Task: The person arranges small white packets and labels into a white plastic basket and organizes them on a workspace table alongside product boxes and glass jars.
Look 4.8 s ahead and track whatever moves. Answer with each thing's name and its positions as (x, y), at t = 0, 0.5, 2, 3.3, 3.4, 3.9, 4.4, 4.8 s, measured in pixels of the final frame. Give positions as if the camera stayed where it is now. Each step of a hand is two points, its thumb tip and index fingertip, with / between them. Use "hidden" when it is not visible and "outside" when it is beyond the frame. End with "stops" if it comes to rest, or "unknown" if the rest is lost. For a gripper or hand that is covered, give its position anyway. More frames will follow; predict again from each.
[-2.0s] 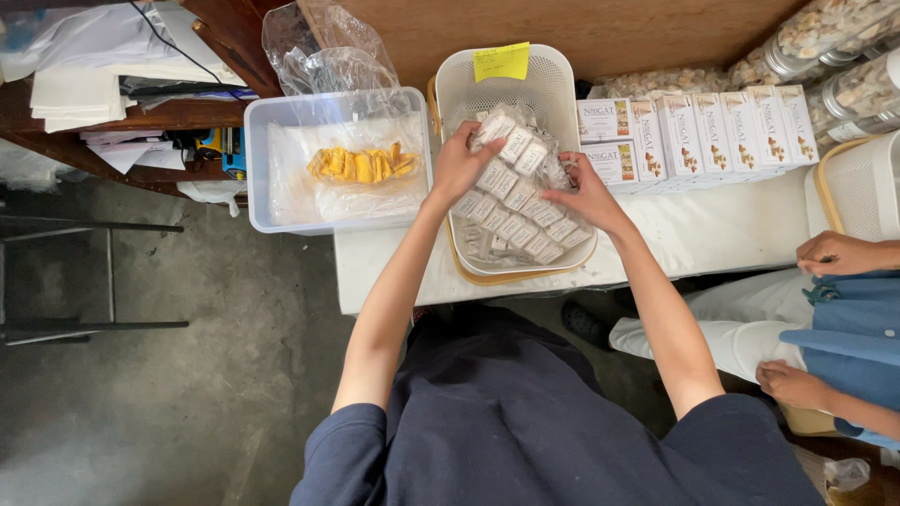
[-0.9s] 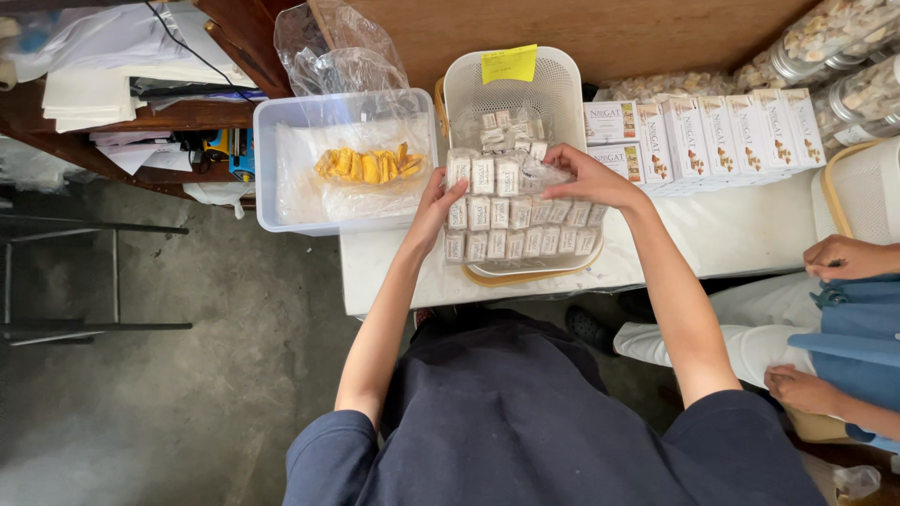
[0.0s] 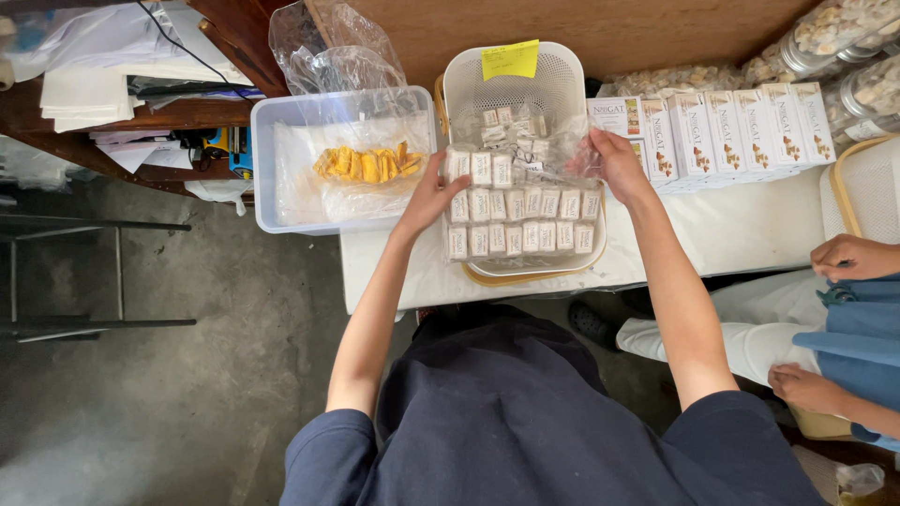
left hand: (475, 174)/(455, 153) (513, 134)/(505, 143) (492, 188)/(484, 168) (494, 180)/(482, 163) (494, 179)/(482, 162) (496, 180)/(478, 156) (488, 177)/(467, 147) (487, 177)/(468, 149)
right hand: (591, 130)/(580, 142) (582, 127)/(577, 140) (563, 146)/(562, 133) (537, 188)/(532, 179) (540, 187)/(530, 181) (535, 212)/(524, 192) (535, 201)/(534, 187) (540, 190)/(539, 182)

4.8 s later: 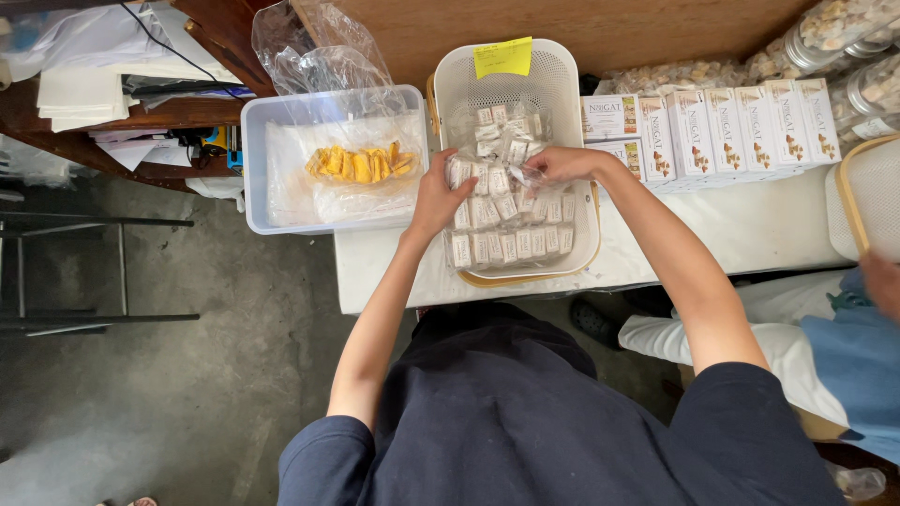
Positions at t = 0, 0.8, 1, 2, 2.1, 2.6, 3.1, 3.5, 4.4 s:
clear plastic bag of white packets: (509, 212) (511, 215) (509, 214) (510, 219) (509, 218) (508, 217) (508, 218) (508, 214) (393, 288)
left hand: (475, 181)/(455, 152) (471, 181)/(461, 151) (466, 180)/(457, 153) (461, 176)/(452, 153) (461, 176)/(450, 153) (465, 186)/(436, 166) (471, 210)/(442, 195) (460, 202)/(441, 187) (327, 267)/(352, 270)
right hand: (530, 193)/(529, 185) (525, 181)/(517, 175) (525, 178)/(517, 170) (512, 208)/(510, 200) (514, 206)/(507, 197) (531, 158)/(525, 152) (533, 220)/(553, 185) (537, 207)/(557, 200) (415, 267)/(437, 264)

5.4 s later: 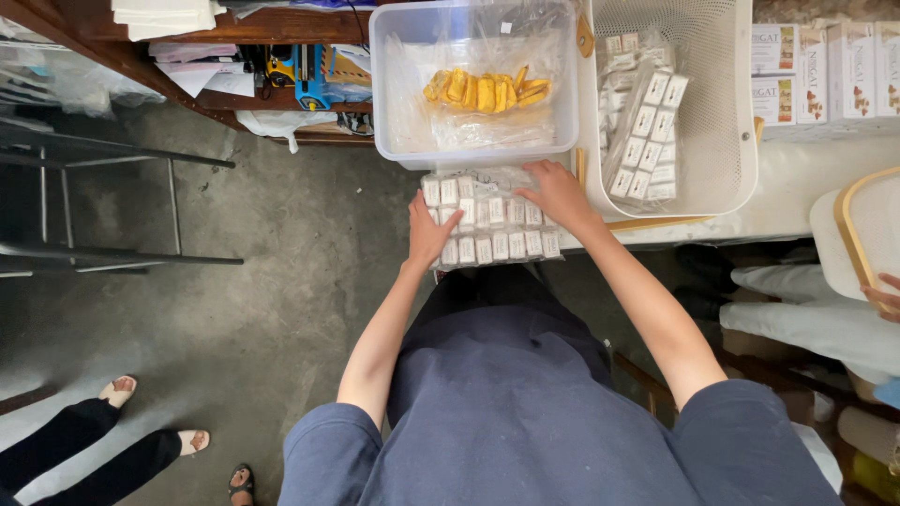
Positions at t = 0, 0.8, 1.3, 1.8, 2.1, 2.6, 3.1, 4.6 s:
small white packet: hidden hidden hidden hidden hidden (485, 180) (478, 186) (529, 174)
left hand: (465, 213)/(421, 193) (476, 213)/(454, 177) (497, 190)/(501, 185) (492, 190)/(492, 184) (459, 209)/(446, 192) (466, 207)/(431, 165) (459, 199)/(421, 168) (445, 201)/(425, 184)
right hand: (515, 191)/(523, 169) (512, 192)/(513, 182) (529, 178)/(533, 166) (499, 191)/(495, 192) (488, 197)/(488, 194) (495, 187)/(488, 185) (483, 187)/(479, 179) (534, 186)/(529, 163)

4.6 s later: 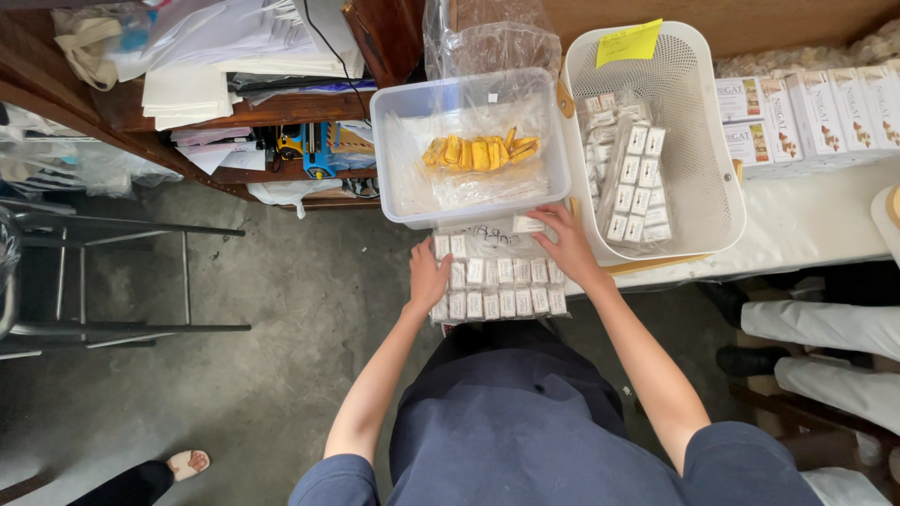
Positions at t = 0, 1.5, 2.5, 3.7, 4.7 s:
clear plastic bag of white packets: (499, 274) (521, 270) (521, 270) (498, 277) (495, 281)
small white packet: (527, 224) (776, 254) (773, 220) hidden hidden
left hand: (449, 255)/(429, 239) (752, 284)/(739, 258) (568, 288)/(576, 282) (483, 274)/(449, 234) (479, 270)/(449, 234)
right hand: (534, 235)/(527, 213) (758, 267)/(770, 242) (628, 319)/(622, 316) (489, 254)/(484, 255) (497, 260)/(495, 260)

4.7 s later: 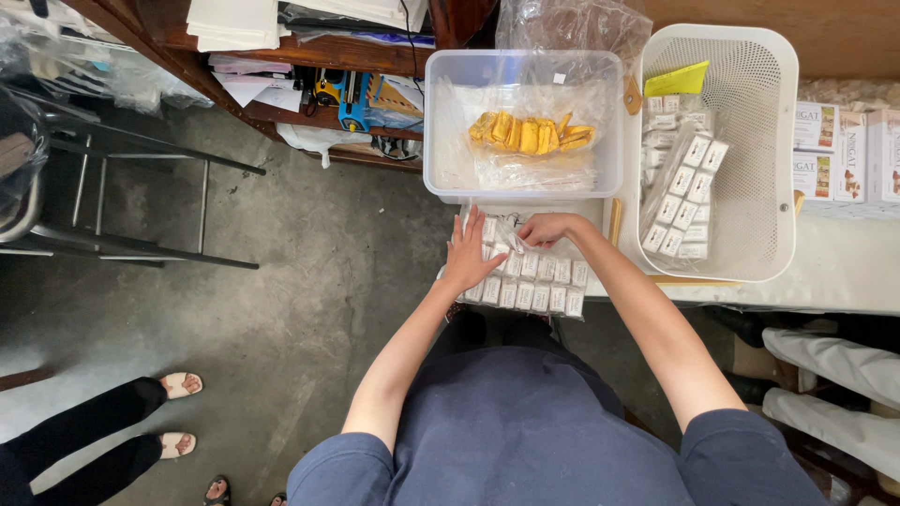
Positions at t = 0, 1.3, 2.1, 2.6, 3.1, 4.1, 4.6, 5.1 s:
small white packet: hidden hidden hidden hidden (495, 234) (593, 243) (773, 328) (796, 273)
left hand: (508, 256)/(483, 214) (490, 236)/(464, 223) (483, 233)/(466, 234) (473, 225)/(463, 234) (475, 226)/(458, 229) (579, 256)/(572, 231) (746, 341)/(736, 310) (790, 305)/(767, 271)
right hand: (523, 247)/(520, 247) (511, 233)/(505, 231) (494, 222)/(496, 221) (498, 226)/(499, 226) (506, 227)/(506, 222) (595, 253)/(603, 237) (765, 339)/(771, 319) (776, 280)/(781, 274)

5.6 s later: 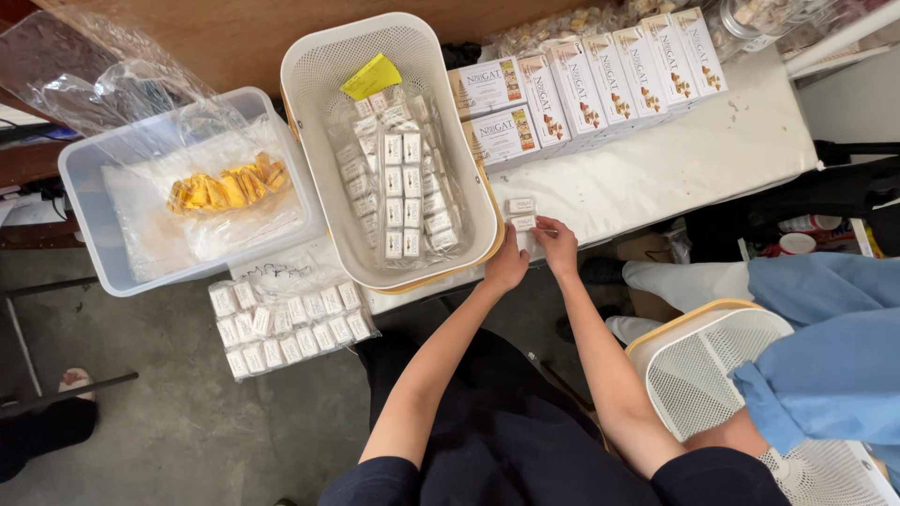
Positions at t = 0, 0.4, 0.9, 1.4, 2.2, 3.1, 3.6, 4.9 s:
clear plastic bag of white packets: (288, 316) (288, 316) (278, 311) (278, 315) (288, 318) (280, 318) (276, 318) (253, 320)
small white packet: hidden hidden hidden hidden hidden hidden (247, 295) (533, 200)
left hand: (526, 251)/(510, 224) (451, 300)/(460, 293) (194, 345)/(195, 339) (240, 339)/(219, 340) (251, 333)/(237, 338) (214, 300)/(205, 289) (205, 305)/(201, 293) (501, 263)/(497, 223)
right hand: (531, 228)/(538, 219) (464, 294)/(469, 293) (274, 271)/(270, 267) (254, 300)/(252, 303) (270, 308)/(265, 300) (235, 297)/(236, 277) (251, 291)/(252, 279) (543, 205)/(551, 193)

